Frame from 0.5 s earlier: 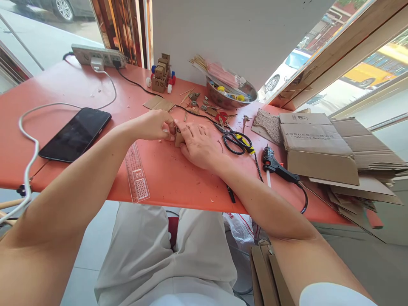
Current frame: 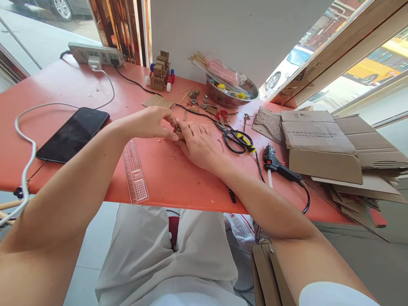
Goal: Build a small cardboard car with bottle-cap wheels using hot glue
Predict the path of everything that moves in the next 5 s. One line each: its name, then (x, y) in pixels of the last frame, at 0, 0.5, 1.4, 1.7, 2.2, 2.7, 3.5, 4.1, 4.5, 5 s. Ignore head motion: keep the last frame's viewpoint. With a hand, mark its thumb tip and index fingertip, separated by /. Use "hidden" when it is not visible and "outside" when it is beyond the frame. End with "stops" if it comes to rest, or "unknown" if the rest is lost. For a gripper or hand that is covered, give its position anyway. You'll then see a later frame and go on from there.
left hand: (175, 138)/(173, 130) (177, 138)/(172, 120) (173, 137)/(178, 123) (173, 138)/(178, 126) (168, 131)/(177, 129) (172, 136)/(179, 133) (174, 136)/(179, 134) (175, 137)/(178, 136) (175, 136)/(182, 136) (173, 135)/(177, 134)
right hand: (176, 139)/(172, 122) (178, 144)/(175, 119) (180, 140)/(175, 125) (179, 140)/(174, 128) (184, 140)/(174, 125) (184, 140)/(173, 119) (177, 141)/(175, 120) (173, 141)/(172, 119) (177, 142)/(171, 120) (178, 142)/(173, 121)

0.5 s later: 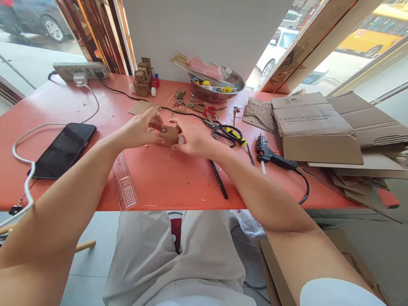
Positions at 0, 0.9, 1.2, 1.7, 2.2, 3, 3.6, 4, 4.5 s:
left hand: (166, 142)/(160, 125) (163, 140)/(167, 126) (163, 141)/(168, 129) (156, 136)/(166, 132) (161, 140)/(169, 136) (163, 140)/(169, 137) (164, 140)/(168, 139) (164, 139)/(171, 138) (162, 138)/(167, 137)
right hand: (168, 147)/(163, 123) (170, 143)/(164, 129) (169, 142)/(163, 131) (174, 142)/(163, 128) (175, 142)/(162, 123) (168, 144)/(164, 123) (163, 145)/(161, 123) (167, 145)/(160, 124) (169, 145)/(162, 125)

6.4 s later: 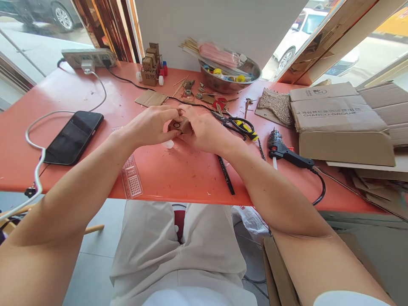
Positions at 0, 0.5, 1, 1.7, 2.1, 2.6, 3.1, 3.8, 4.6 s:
left hand: (175, 131)/(179, 126) (174, 130)/(177, 129) (175, 131)/(181, 125) (176, 131)/(178, 124) (175, 131)/(179, 125) (174, 128)/(175, 126) (169, 126)/(170, 127) (169, 132)/(172, 128) (179, 135)/(173, 123)
right hand: (176, 133)/(172, 109) (175, 134)/(178, 105) (170, 130)/(177, 113) (176, 134)/(174, 121) (179, 132)/(174, 126) (176, 131)/(173, 119) stops

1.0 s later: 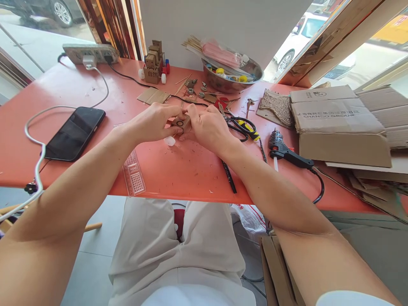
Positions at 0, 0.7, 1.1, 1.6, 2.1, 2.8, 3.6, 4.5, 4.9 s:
small cardboard car body with white bottle-cap wheels: (182, 124) (181, 126) (182, 125) (181, 125) (181, 124) (181, 124) (178, 122) (176, 122) (174, 121)
left hand: (177, 130)/(184, 124) (179, 130)/(180, 123) (177, 129)/(182, 123) (176, 127)/(177, 125) (171, 124)/(172, 126) (171, 131)/(174, 127) (181, 133)/(175, 122) (175, 132)/(178, 119) (173, 131)/(176, 115)
right hand: (172, 128)/(179, 112) (178, 132)/(176, 120) (181, 130)/(176, 125) (178, 130)/(175, 118) (179, 133)/(177, 121) (178, 135)/(178, 120) (175, 131)/(175, 121) (180, 133)/(174, 117) (182, 131)/(170, 114)

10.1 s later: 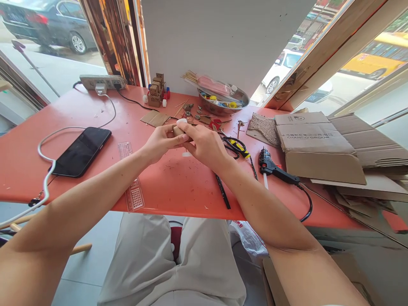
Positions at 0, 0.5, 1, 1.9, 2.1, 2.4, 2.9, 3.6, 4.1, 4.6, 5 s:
small cardboard car body with white bottle-cap wheels: (180, 131) (181, 127) (181, 129) (183, 130) (183, 129) (182, 130) (177, 126) (179, 125) (180, 121) (179, 126) (184, 146)
left hand: (192, 135)/(183, 138) (188, 128)/(178, 136) (185, 124)/(188, 134) (190, 125)/(183, 136) (191, 126)/(183, 135) (192, 133)/(184, 136) (183, 126)/(181, 125) (188, 130)/(185, 126) (184, 133)/(184, 116) (187, 132)/(180, 124) (180, 153)/(172, 154)
right hand: (176, 140)/(171, 125) (175, 138)/(175, 117) (178, 134)/(173, 119) (175, 136)/(172, 123) (175, 135)/(172, 123) (174, 136)/(171, 123) (176, 124)/(179, 117) (173, 126)/(174, 124) (175, 128)/(174, 112) (174, 124)/(171, 122) (176, 137)/(186, 149)

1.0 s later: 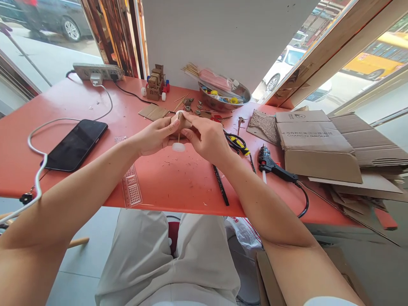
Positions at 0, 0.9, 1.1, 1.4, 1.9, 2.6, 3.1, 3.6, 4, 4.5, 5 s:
small cardboard car body with white bottle-cap wheels: (180, 123) (182, 125) (182, 124) (181, 125) (177, 120) (178, 119) (180, 116) (179, 121) (184, 142) (180, 143) (179, 142)
left hand: (185, 118)/(188, 129) (190, 119)/(183, 131) (191, 121)/(182, 130) (192, 128)/(183, 131) (183, 121)/(180, 120) (189, 125)/(185, 120) (184, 128)/(184, 110) (187, 127)/(180, 119) (179, 148)/(171, 149) (169, 150)/(155, 150) (180, 146)/(181, 135)
right hand: (177, 129)/(173, 113) (174, 131)/(171, 117) (174, 130)/(171, 117) (174, 131)/(171, 117) (176, 119)/(179, 112) (172, 120)/(173, 119) (175, 123)/(174, 106) (174, 118)/(171, 117) (175, 132)/(185, 144) (178, 136)/(186, 143) (175, 132)/(179, 126)

